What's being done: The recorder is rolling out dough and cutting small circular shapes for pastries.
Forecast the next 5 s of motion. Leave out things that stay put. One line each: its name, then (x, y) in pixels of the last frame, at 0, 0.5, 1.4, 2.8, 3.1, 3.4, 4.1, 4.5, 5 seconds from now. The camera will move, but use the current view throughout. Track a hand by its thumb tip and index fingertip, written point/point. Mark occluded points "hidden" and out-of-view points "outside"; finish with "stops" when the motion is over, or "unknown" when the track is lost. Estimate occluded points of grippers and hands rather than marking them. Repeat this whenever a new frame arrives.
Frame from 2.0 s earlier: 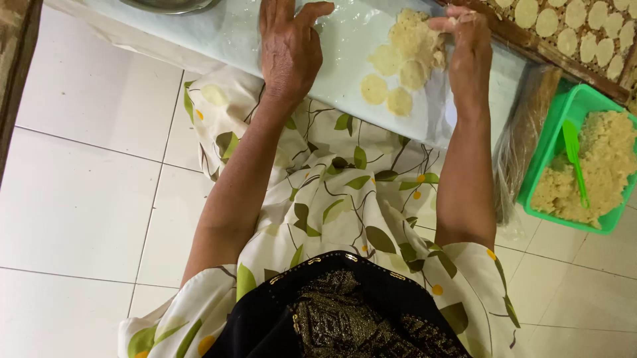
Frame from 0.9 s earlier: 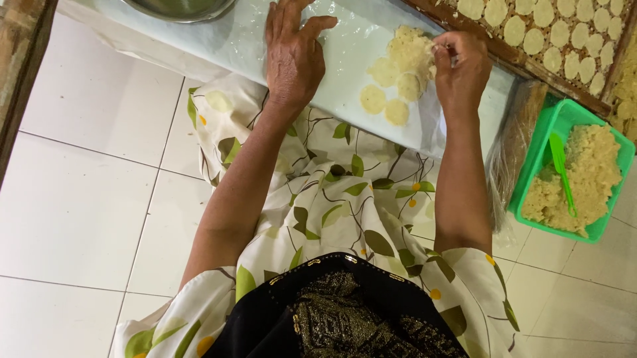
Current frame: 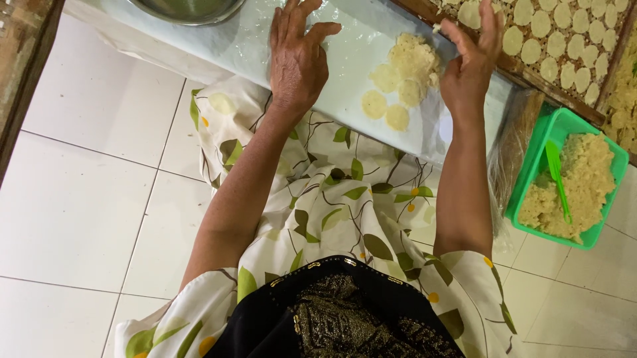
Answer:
left hand: (312, 46)/(332, 28) (314, 45)/(335, 26) (314, 47)/(336, 33) (347, 55)/(336, 21) (323, 53)/(341, 40) (322, 54)/(339, 40) (318, 56)/(341, 42) (316, 55)/(340, 40) (321, 55)/(339, 36)
right hand: (463, 62)/(441, 28) (475, 55)/(451, 21) (467, 32)/(479, 31) (244, 30)/(230, 10) outside (467, 1)/outside (471, 69)/(460, 56) (454, 74)/(448, 69) (445, 118)/(430, 106)

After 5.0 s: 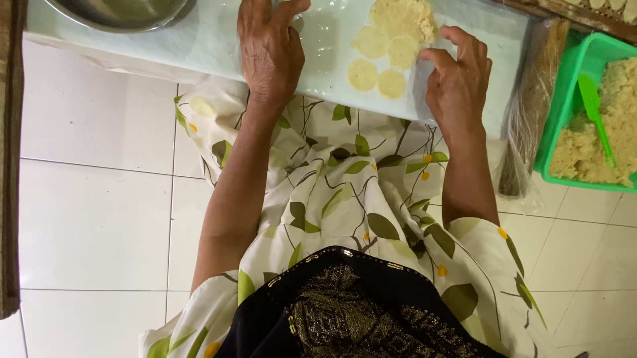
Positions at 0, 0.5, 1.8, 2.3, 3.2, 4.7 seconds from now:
thin round dough disc: (403, 52) (403, 52) (403, 52) (403, 52) (394, 64) (398, 58)
left hand: (284, 32)/(298, 6) (283, 31)/(299, 6) (282, 37)/(296, 11) (280, 36)/(295, 12) (278, 39)/(294, 13) (293, 39)/(304, 19)
right hand: (443, 75)/(422, 65) (446, 81)/(427, 61) (443, 75)/(422, 68) (443, 79)/(421, 67) (382, 71)/(391, 62) (421, 50)/(415, 37)

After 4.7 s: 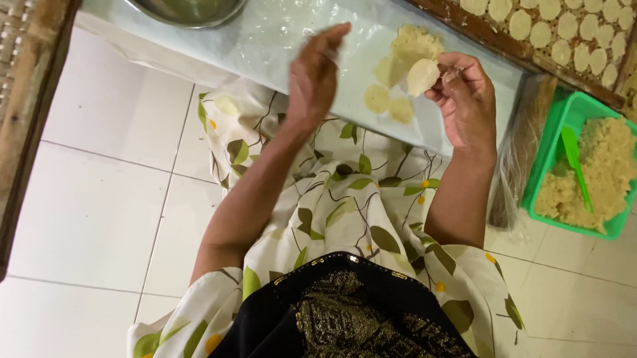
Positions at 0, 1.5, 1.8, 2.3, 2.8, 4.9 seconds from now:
thin round dough disc: (423, 77) (414, 17) outside outside outside hidden
left hand: (331, 47)/(346, 30) (370, 50)/outside (335, 54)/(329, 8) (326, 53)/(329, 9) (328, 54)/(333, 15) (323, 53)/(340, 21)
right hand: (449, 71)/(445, 59) (429, 19)/outside outside outside outside unknown

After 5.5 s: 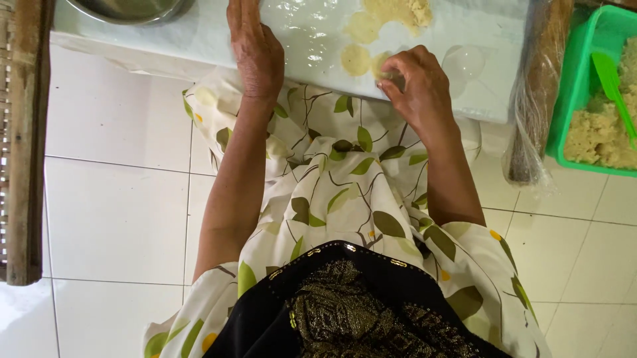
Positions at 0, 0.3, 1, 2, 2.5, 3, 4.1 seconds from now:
thin round dough disc: (382, 67) (377, 67) (381, 62) outside outside hidden hidden
thin round dough disc: (355, 60) (355, 60) (355, 60) (355, 60) (355, 60) (355, 60) (367, 67)
left hand: (258, 28)/outside (254, 28)/outside (255, 18)/outside (259, 18)/outside (261, 13)/outside (265, 2)/outside (274, 39)/(284, 10)
right hand: (382, 84)/(387, 68) (375, 83)/(373, 66) (384, 65)/(379, 39) outside outside outside (365, 67)/(358, 45)

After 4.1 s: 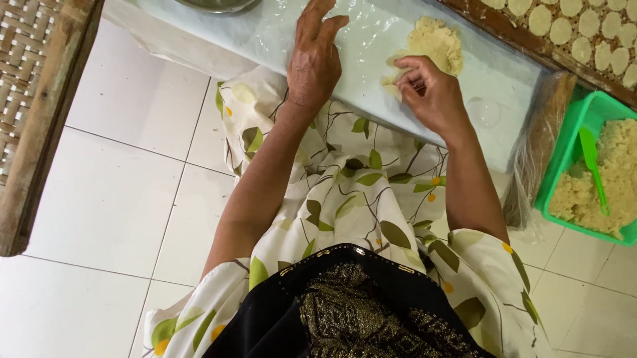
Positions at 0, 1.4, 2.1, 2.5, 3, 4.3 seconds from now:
thin round dough disc: (393, 87) outside outside outside outside hidden
left hand: (324, 44)/(342, 20) (342, 33)/(357, 9) (345, 34)/(359, 7) (345, 36)/(359, 8) (344, 35)/(357, 9) (341, 16)/outside
right hand: (401, 85)/(399, 64) outside outside outside outside unknown

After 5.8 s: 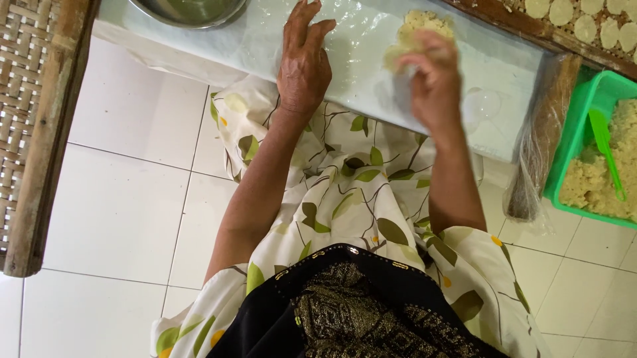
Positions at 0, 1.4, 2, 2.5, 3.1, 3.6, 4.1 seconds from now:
thin round dough disc: (395, 59) (392, 61) (392, 64) (405, 48) outside hidden hidden
left hand: (313, 47)/(330, 24) (312, 49)/(328, 26) (315, 48)/(329, 27) (313, 48)/(330, 28) (325, 44)/(337, 26) (327, 43)/(336, 23) (330, 45)/(340, 25)
right hand: (418, 77)/(397, 65) (404, 74)/(400, 55) (396, 79)/(391, 55) (417, 44)/(411, 15) outside unknown

